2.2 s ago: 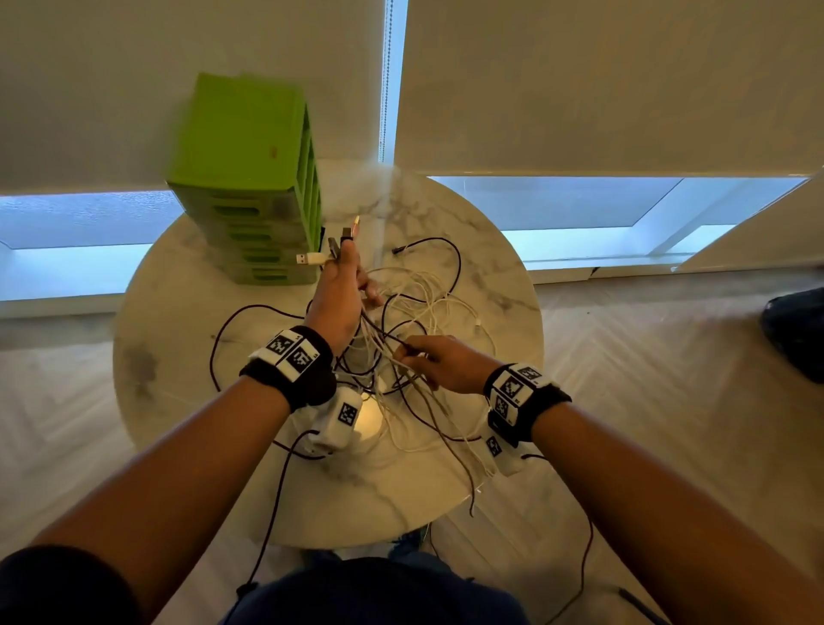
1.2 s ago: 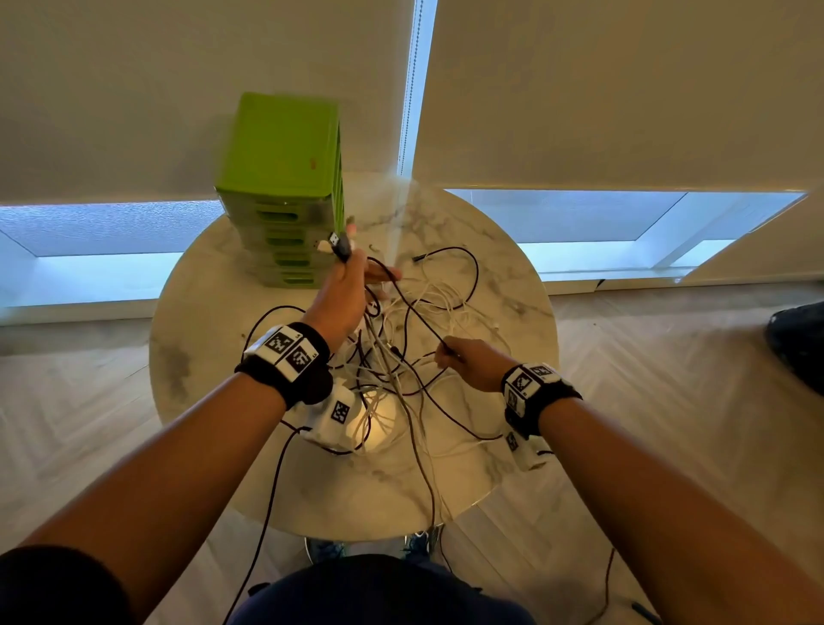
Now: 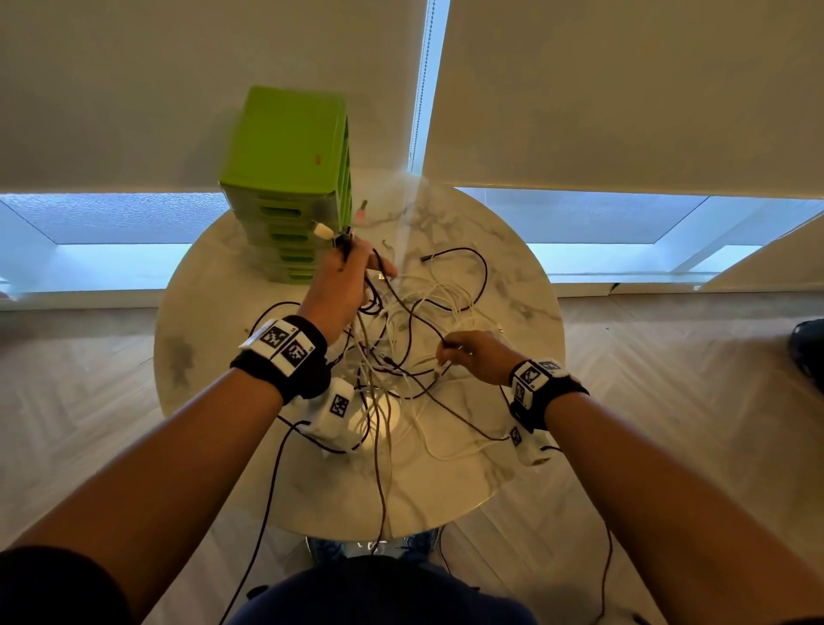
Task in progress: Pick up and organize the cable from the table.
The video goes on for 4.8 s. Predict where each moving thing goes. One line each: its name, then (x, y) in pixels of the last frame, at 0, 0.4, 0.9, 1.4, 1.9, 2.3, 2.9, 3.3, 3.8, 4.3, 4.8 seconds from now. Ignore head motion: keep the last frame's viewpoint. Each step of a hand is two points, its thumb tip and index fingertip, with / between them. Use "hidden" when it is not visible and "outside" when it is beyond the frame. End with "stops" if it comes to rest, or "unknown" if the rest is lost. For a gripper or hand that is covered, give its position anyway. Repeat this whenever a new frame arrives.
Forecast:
bunch of black and white USB cables: (366, 329) (377, 347) (378, 333) (365, 330) (368, 358) (361, 363) (355, 345) (412, 379) (488, 432) (521, 403) (532, 417)
left hand: (360, 241)/(376, 254) (417, 287)/(414, 285) (417, 264)/(393, 277) (373, 257)/(363, 261) (425, 291)/(406, 320) (407, 310)/(405, 316) (378, 267)/(381, 287) (466, 306)/(466, 292) (557, 386)/(553, 385) (570, 353)/(561, 358) (580, 355)/(582, 380)
right hand: (443, 352)/(438, 358) (428, 305)/(423, 307) (418, 356)/(418, 365) (413, 367)/(405, 357) (434, 328)/(431, 335) (423, 340)/(422, 345) (444, 339)/(437, 339) (501, 348)/(498, 362) (518, 464)/(525, 417) (605, 451)/(606, 457) (532, 431)/(534, 402)

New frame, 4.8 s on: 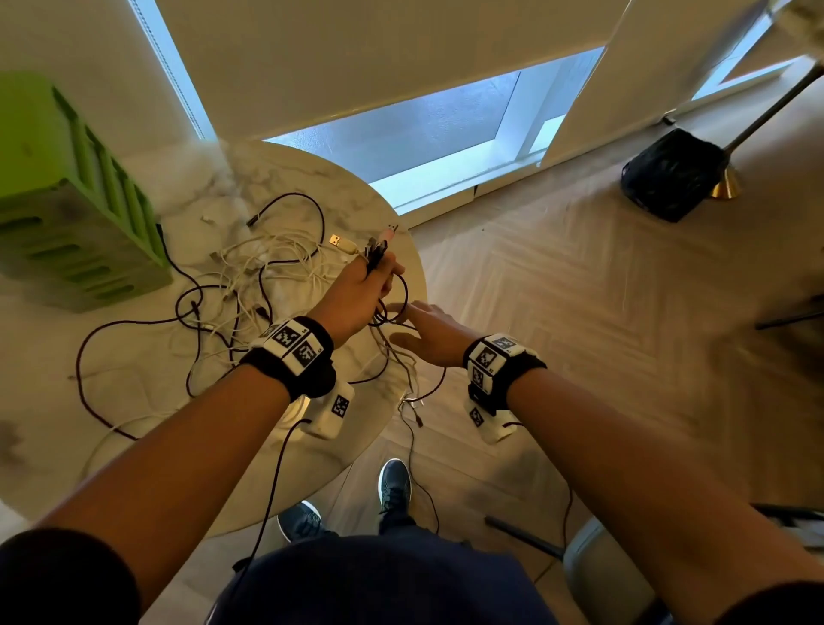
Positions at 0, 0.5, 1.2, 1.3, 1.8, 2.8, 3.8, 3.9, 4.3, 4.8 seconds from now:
bunch of black and white USB cables: (380, 325) (353, 322) (335, 319) (333, 316) (351, 329) (295, 318) (222, 314) (220, 320) (213, 351) (233, 359)
left hand: (387, 250)/(401, 272) (347, 242)/(350, 260) (323, 240)/(331, 257) (314, 235)/(327, 253) (346, 248)/(353, 263) (305, 284)/(288, 257) (169, 237)/(177, 260) (161, 232)/(169, 245) (175, 278)/(173, 274) (203, 298)/(199, 300)
right hand: (389, 337)/(388, 313) (441, 350)/(449, 349) (386, 307)/(388, 313) (397, 307)/(399, 313) (337, 353)/(342, 302) (300, 334)/(309, 352) (312, 321)/(317, 315) (304, 368)/(297, 355) (272, 327)/(281, 336) (291, 271)/(300, 266)

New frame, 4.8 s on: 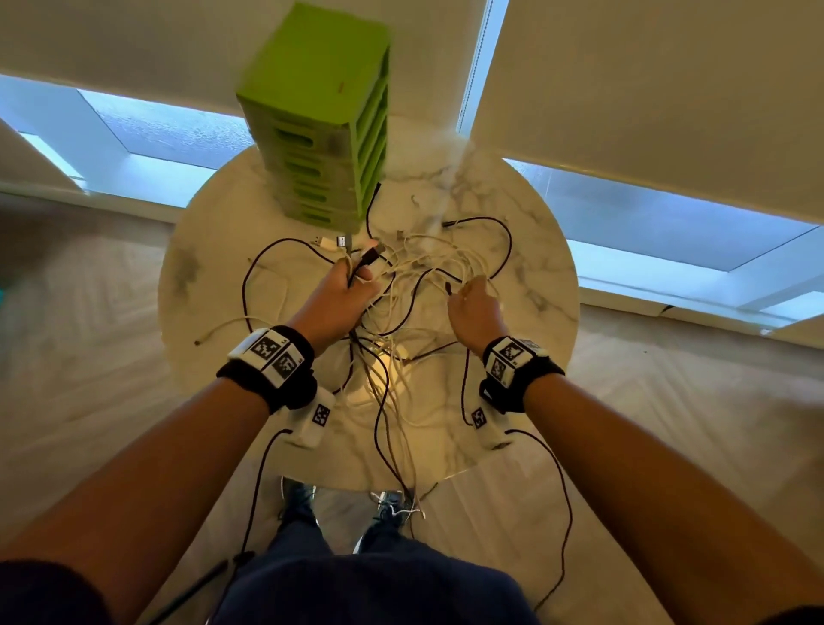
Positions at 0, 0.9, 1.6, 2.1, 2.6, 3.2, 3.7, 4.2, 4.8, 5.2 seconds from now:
bunch of black and white USB cables: (360, 341) (341, 302) (327, 327) (338, 299) (340, 323) (342, 293) (347, 312) (352, 286) (338, 323) (337, 311)
left hand: (375, 276)/(371, 276) (310, 181)/(319, 219) (382, 275)/(373, 291) (336, 204)/(350, 195) (418, 283)/(411, 292) (346, 203)/(348, 231) (385, 261)/(389, 260) (354, 187)/(375, 182) (398, 283)/(400, 272) (375, 237)/(369, 257)
right hand: (455, 296)/(464, 295) (393, 383)/(399, 404) (385, 289)/(385, 299) (432, 357)/(435, 365) (420, 284)/(423, 301) (421, 335)/(413, 334) (396, 283)/(391, 289) (390, 337)/(390, 341) (402, 294)/(402, 306) (410, 328)/(411, 338)

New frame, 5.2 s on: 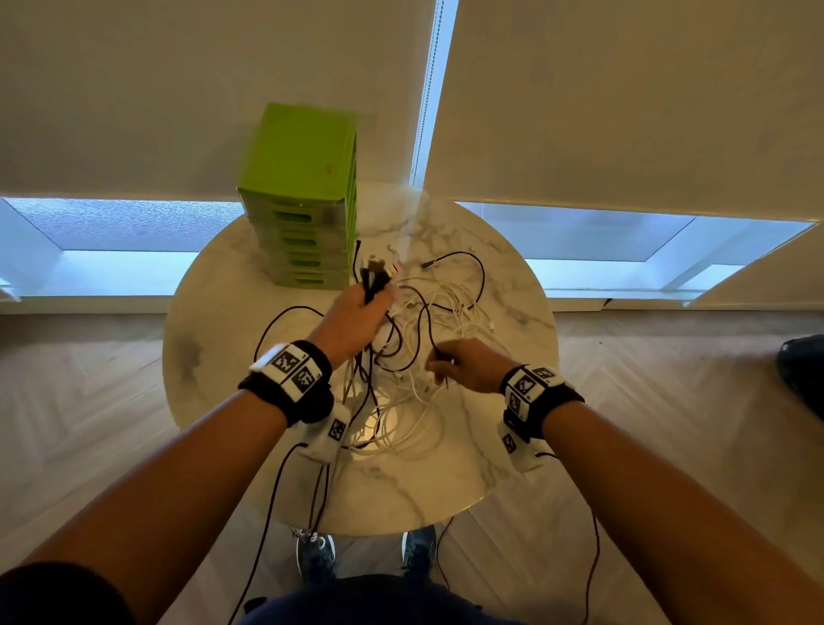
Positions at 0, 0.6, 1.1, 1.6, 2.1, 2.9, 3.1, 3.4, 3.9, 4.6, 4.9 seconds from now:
bunch of black and white USB cables: (366, 361) (397, 368) (470, 405) (477, 437) (494, 440) (465, 391) (435, 377) (372, 379) (392, 357) (412, 351) (410, 353)
left hand: (394, 288)/(392, 307) (454, 314)/(451, 328) (527, 342)/(532, 359) (539, 377)/(546, 388) (543, 355)/(545, 376) (469, 309)/(472, 335) (429, 310)/(419, 316) (379, 308)/(394, 314) (390, 300)/(385, 305) (410, 270)/(400, 286) (395, 278)/(396, 291)
right hand: (430, 362)/(430, 371) (446, 335)/(449, 298) (580, 493)/(578, 479) (562, 476)/(555, 482) (494, 443)/(509, 381) (473, 406)/(492, 437) (456, 372)/(469, 412) (383, 391)/(386, 409) (436, 313)/(424, 300) (420, 272)/(432, 280) (400, 313)/(406, 316)

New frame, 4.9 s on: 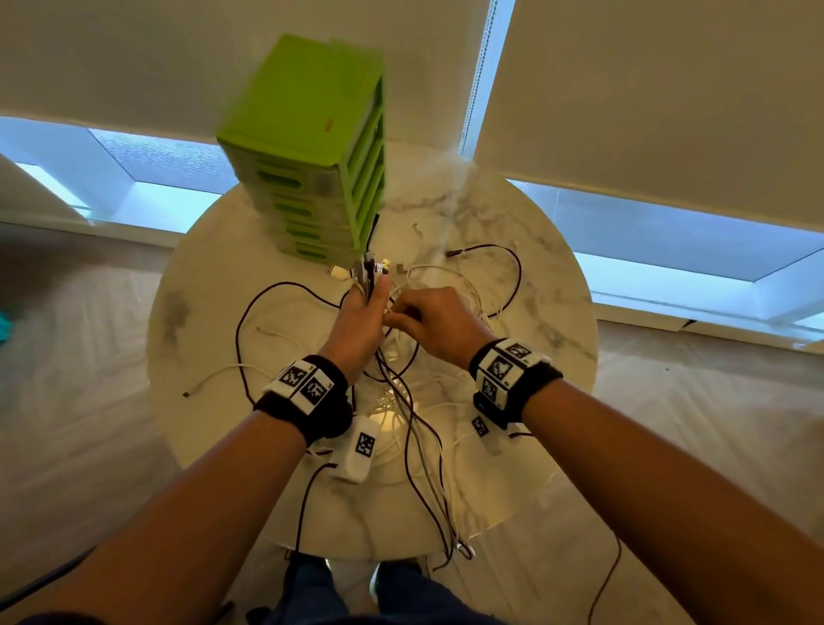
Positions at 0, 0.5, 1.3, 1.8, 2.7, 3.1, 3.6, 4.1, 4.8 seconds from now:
bunch of black and white USB cables: (389, 367) (364, 352) (355, 364) (316, 351) (349, 337) (304, 344) (320, 354) (370, 370) (388, 472)
left hand: (385, 273)/(391, 286) (315, 250)/(333, 261) (356, 268)/(383, 276) (311, 246)/(304, 259) (343, 203)/(370, 211) (322, 213)/(332, 249) (378, 253)/(376, 263) (439, 274)/(442, 302) (487, 455)/(481, 463)
right hand: (384, 318)/(394, 320) (451, 345)/(462, 369) (413, 323)/(421, 338) (446, 305)/(448, 321) (427, 345)/(431, 350) (428, 294)/(432, 308) (411, 282)/(405, 294) (551, 408)/(549, 419) (490, 497)/(472, 500)

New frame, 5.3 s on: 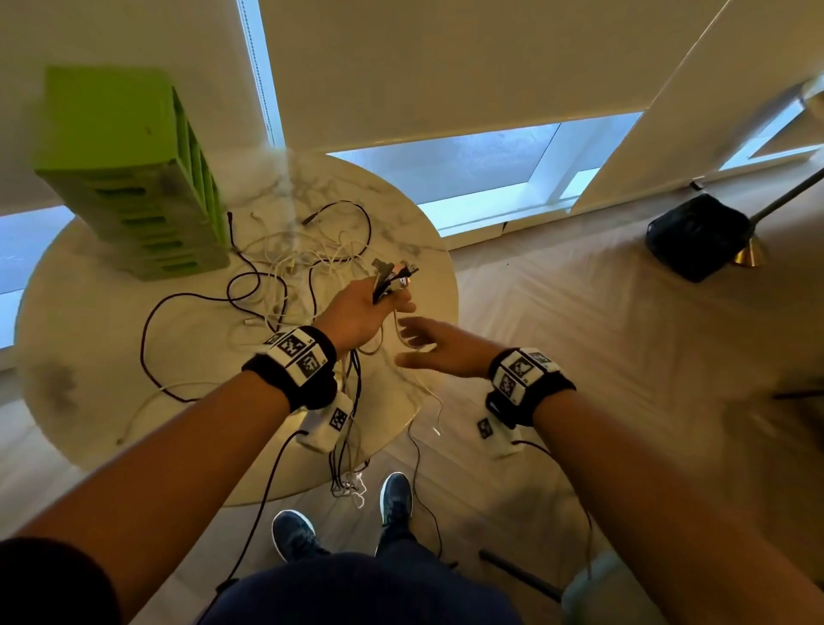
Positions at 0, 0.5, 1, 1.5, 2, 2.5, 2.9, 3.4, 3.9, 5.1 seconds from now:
bunch of black and white USB cables: (354, 365) (366, 346) (392, 317) (290, 328) (281, 297) (279, 301) (290, 296) (291, 305) (281, 324) (248, 311)
left hand: (407, 286)/(406, 298) (376, 243)/(375, 279) (355, 227)/(349, 270) (237, 231)/(252, 229) (241, 225)/(251, 232) (233, 245)/(246, 252) (241, 243)/(255, 246) (268, 231)/(275, 246) (257, 249)/(270, 263) (203, 216)/(215, 204)
right hand: (397, 362)/(398, 330) (457, 396)/(446, 335) (428, 335)/(447, 344) (341, 408)/(338, 381) (328, 244)/(322, 249) (311, 234)/(311, 238) (300, 187)/(306, 187) (275, 267)/(279, 263) (268, 288)/(278, 293) (299, 279)/(299, 285)

